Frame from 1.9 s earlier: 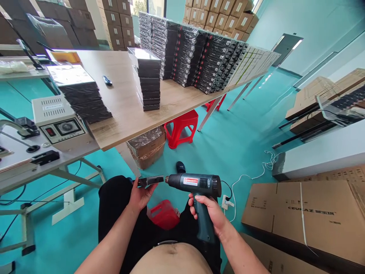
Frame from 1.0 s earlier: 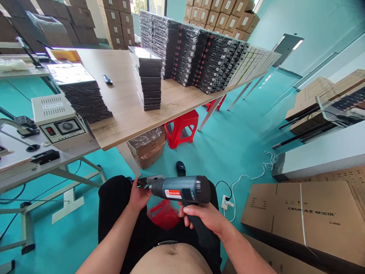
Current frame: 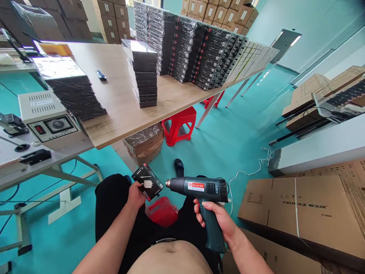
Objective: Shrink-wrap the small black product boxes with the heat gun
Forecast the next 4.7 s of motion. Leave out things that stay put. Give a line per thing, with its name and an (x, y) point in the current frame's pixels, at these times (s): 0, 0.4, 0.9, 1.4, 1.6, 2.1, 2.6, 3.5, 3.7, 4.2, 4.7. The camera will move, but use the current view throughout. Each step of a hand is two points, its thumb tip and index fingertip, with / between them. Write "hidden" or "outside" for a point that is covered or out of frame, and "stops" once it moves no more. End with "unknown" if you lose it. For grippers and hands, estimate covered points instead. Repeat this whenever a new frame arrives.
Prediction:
dark teal heat gun: (205, 190) (199, 196) (201, 204) (203, 184) (201, 183) (191, 198) (189, 208) (206, 184) (204, 180) (198, 179) (178, 194)
small black product box: (147, 182) (146, 183) (148, 185) (153, 191) (155, 194) (152, 192) (148, 188) (147, 187) (149, 189) (150, 191) (151, 184)
right hand: (204, 202)/(196, 201) (200, 209)/(192, 208) (200, 217)/(192, 214) (201, 195)/(194, 194) (199, 195)/(192, 194) (193, 212)/(187, 212) (193, 223)/(187, 221) (204, 193)/(197, 192) (203, 189)/(196, 188) (198, 187)/(191, 187) (184, 206)/(178, 206)

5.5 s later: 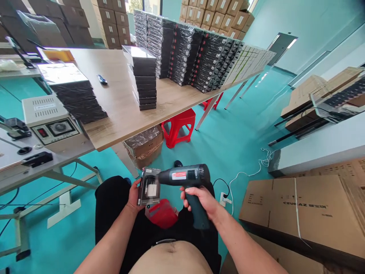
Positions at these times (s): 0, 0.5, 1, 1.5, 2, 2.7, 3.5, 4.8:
dark teal heat gun: (188, 177) (190, 169) (186, 182) (178, 199) (185, 186) (191, 196) (188, 167) (195, 185)
small black product box: (149, 187) (151, 187) (150, 188) (145, 181) (148, 184) (152, 186) (152, 188) (149, 182)
right hand: (187, 188)/(182, 188) (191, 180)/(186, 182) (189, 197)/(185, 197) (185, 213)/(178, 212) (181, 202)/(176, 201) (196, 209)/(189, 209) (186, 183)/(183, 182) (194, 197)/(188, 197)

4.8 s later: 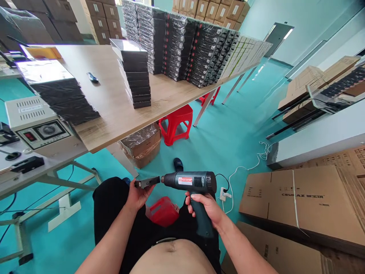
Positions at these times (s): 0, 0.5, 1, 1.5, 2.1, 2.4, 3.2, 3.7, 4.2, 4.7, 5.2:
dark teal heat gun: (194, 183) (203, 187) (196, 192) (195, 191) (206, 182) (205, 183) (189, 175) (196, 202) (209, 183) (208, 181) (200, 183)
small black product box: (147, 182) (146, 183) (145, 184) (155, 184) (155, 183) (156, 183) (150, 190) (144, 186) (159, 183) (159, 184) (157, 185)
left hand: (138, 178)/(144, 179) (142, 187)/(143, 181) (140, 187)/(142, 181) (152, 189)/(152, 181) (153, 188)/(151, 180) (152, 188)/(151, 180) (144, 187)/(145, 185) (137, 178)/(147, 177) (156, 191)/(157, 183) (152, 191)/(157, 181) (152, 191)/(157, 183)
right hand: (193, 195)/(187, 195) (202, 200)/(195, 199) (197, 205)/(190, 204) (195, 206)/(188, 204) (204, 192)/(197, 192) (204, 194)/(197, 193) (190, 190)/(183, 189) (199, 219)/(192, 217) (209, 194)/(202, 193) (209, 192)/(202, 193) (202, 194)/(196, 194)

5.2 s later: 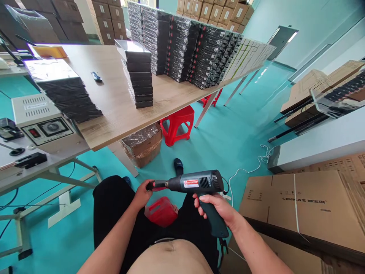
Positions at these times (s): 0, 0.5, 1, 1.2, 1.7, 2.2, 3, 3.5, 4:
dark teal heat gun: (200, 184) (189, 188) (192, 184) (180, 192) (197, 183) (183, 192) (181, 191) (195, 183) (191, 184)
small black product box: (157, 185) (154, 186) (159, 186) (148, 186) (159, 184) (149, 185) (148, 183) (154, 180) (151, 182)
left hand: (152, 191)/(157, 182) (150, 192)/(156, 183) (150, 192)/(156, 183) (151, 190)/(155, 182) (149, 189)/(153, 180) (150, 189)/(154, 181) (150, 188)/(153, 180) (148, 188)/(150, 178) (148, 188)/(150, 181)
right hand: (202, 196)/(196, 195) (186, 204)/(183, 203) (188, 202)/(184, 202) (185, 207)/(183, 210) (191, 197)/(187, 197) (183, 206)/(179, 207) (182, 207)/(177, 206) (193, 197)/(188, 196) (193, 196)/(188, 195)

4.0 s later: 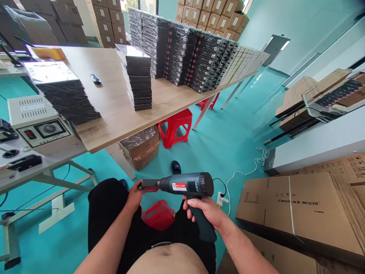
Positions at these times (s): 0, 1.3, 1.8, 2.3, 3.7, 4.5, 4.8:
dark teal heat gun: (190, 186) (192, 201) (179, 169) (183, 176) (191, 184) (192, 194) (194, 176)
small black product box: (149, 184) (144, 186) (145, 190) (145, 188) (143, 183) (142, 187) (143, 193)
left hand: (146, 191)/(148, 183) (139, 184)/(144, 181) (139, 179)/(151, 180) (139, 179)/(149, 179) (138, 182)/(140, 178) (139, 185)/(144, 179) (140, 179)/(154, 180)
right hand: (191, 199)/(186, 198) (193, 221)/(185, 219) (179, 184)/(175, 183) (185, 192)/(181, 191) (187, 197)/(182, 196) (199, 210)/(190, 210) (193, 187)/(189, 187)

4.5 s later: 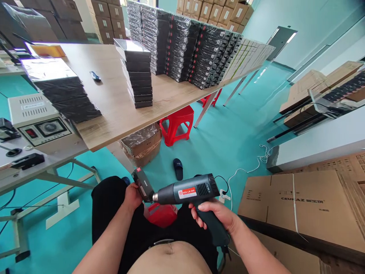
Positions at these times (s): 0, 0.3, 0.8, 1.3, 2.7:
dark teal heat gun: (193, 192) (194, 174) (187, 182) (188, 175) (192, 184)
left hand: (140, 183)/(144, 178) (141, 177)/(154, 178) (140, 179)/(149, 177) (140, 180)/(146, 179) (137, 178)/(143, 181)
right hand: (200, 208)/(191, 208) (194, 185)/(189, 186) (190, 197)/(185, 197) (188, 187)/(184, 187) (188, 198)/(183, 197)

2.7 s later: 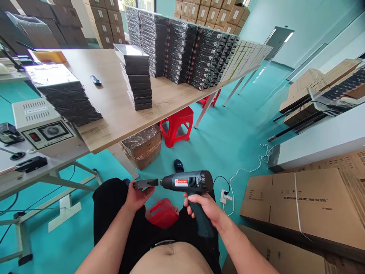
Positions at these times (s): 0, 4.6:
dark teal heat gun: (191, 183) (205, 181)
small black product box: (146, 183) (154, 180)
left hand: (137, 179)/(143, 182) (159, 183)/(159, 176)
right hand: (187, 198)/(182, 197) (206, 190)/(203, 190)

